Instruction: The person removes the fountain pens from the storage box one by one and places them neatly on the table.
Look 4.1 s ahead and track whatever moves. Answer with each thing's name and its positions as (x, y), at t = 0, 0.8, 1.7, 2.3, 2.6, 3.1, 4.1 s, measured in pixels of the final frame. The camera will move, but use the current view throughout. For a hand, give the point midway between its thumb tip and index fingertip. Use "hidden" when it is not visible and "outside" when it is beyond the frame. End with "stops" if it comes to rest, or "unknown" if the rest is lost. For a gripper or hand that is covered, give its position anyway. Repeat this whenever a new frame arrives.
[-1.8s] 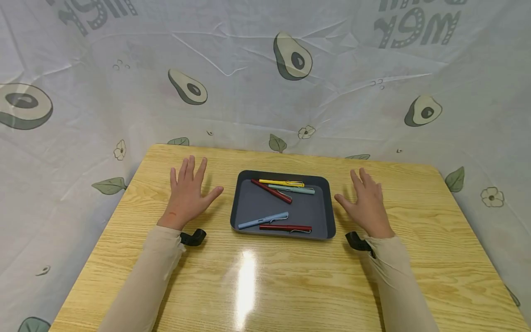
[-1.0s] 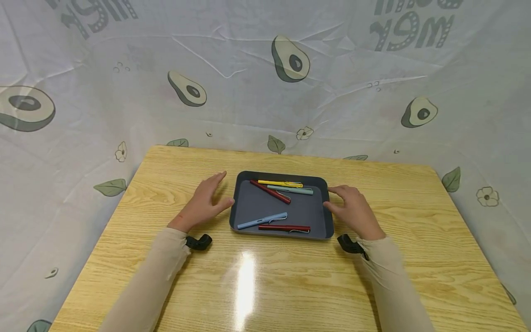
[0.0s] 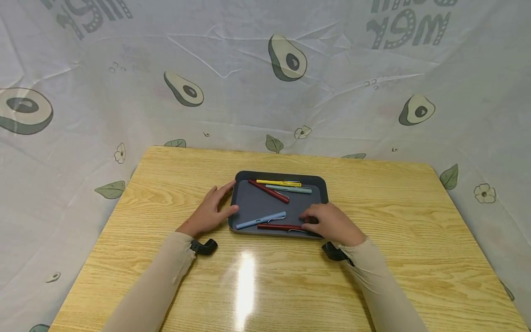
red fountain pen: (283, 227) (283, 226) (295, 200) (302, 191) (305, 188) (316, 177) (339, 191)
right hand: (305, 224) (307, 229) (318, 209) (325, 203) (328, 201) (337, 192) (353, 206)

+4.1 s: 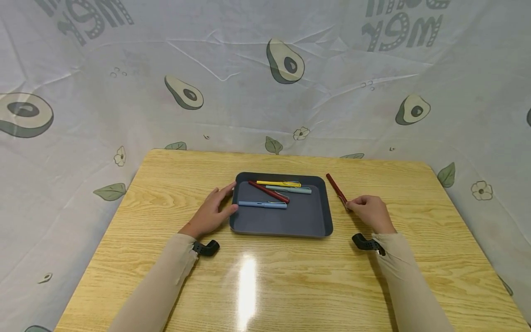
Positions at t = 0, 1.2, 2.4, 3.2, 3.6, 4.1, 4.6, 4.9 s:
light blue fountain pen: (263, 205) (263, 205) (263, 205) (259, 201) (264, 196) (265, 196) (268, 192) (269, 191)
right hand: (352, 206) (346, 192) (295, 196) (282, 208) (287, 204) (286, 205) (288, 199) (289, 198)

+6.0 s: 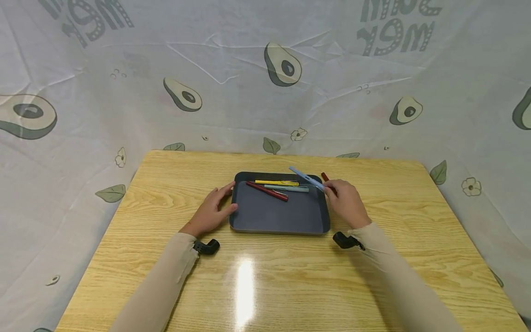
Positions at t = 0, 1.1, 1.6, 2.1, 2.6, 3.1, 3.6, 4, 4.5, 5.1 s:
light blue fountain pen: (309, 179) (339, 187) stops
right hand: (328, 188) (354, 198) (354, 200) (357, 201) (348, 185) (306, 185) (287, 192) (284, 195) (284, 200) (286, 201)

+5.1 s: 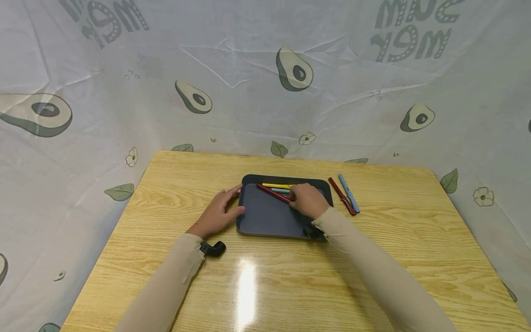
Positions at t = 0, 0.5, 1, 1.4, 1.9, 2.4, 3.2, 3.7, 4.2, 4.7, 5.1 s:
red fountain pen: (276, 195) (279, 194) (281, 193) (284, 190) (287, 187) (288, 186) (295, 187) (302, 188) (320, 191) (339, 192) (354, 189)
right hand: (294, 204) (299, 204) (299, 199) (302, 197) (306, 195) (308, 194) (313, 195) (321, 195) (337, 197) (355, 198) (368, 198)

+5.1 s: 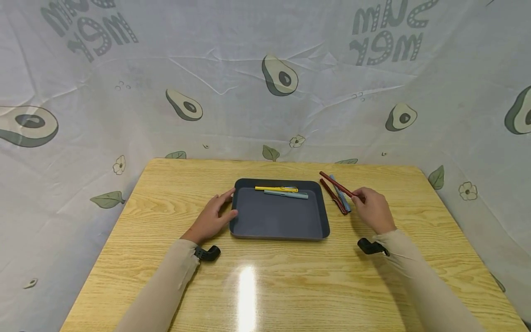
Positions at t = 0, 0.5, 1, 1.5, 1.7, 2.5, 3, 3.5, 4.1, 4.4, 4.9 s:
red fountain pen: (338, 184) (349, 186) (348, 191) stops
right hand: (357, 197) (365, 199) (363, 204) (362, 204) (362, 202) (351, 196) (337, 195) (312, 191) (303, 197) (305, 199) (307, 202)

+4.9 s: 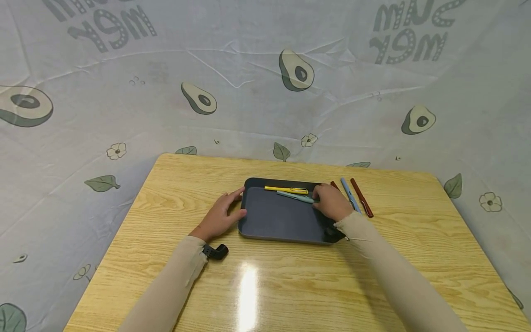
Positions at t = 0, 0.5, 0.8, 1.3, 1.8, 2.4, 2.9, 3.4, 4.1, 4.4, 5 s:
pale teal fountain pen: (298, 197) (298, 199) (298, 199) (298, 200) (299, 197) (301, 198) (302, 198) (304, 196) (308, 192) (311, 190) (323, 186)
right hand: (317, 203) (318, 206) (317, 206) (316, 206) (318, 200) (322, 203) (323, 204) (325, 204) (329, 201) (331, 199) (344, 196)

